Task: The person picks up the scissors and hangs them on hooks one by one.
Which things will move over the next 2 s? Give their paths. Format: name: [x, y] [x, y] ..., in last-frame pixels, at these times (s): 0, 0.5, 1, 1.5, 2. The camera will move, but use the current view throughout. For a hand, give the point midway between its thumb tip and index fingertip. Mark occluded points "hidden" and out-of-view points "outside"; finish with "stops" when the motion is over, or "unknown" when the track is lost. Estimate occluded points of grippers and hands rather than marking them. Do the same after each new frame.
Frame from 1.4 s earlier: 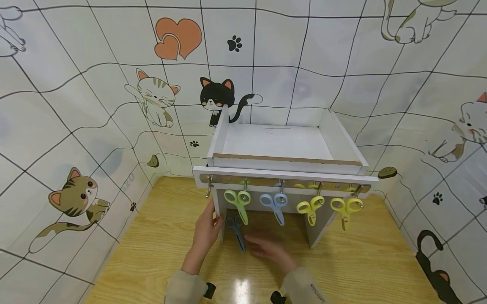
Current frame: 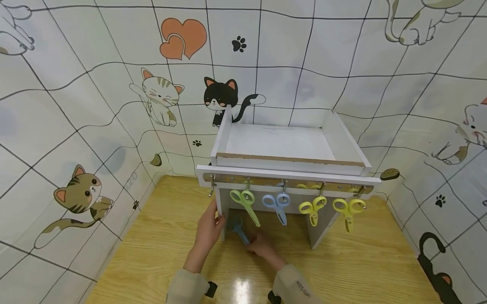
light blue scissors: [240, 232] [241, 236] [241, 235] [237, 239] [221, 217]
right hand: [250, 248] [251, 247] [256, 251] [257, 253] [241, 232]

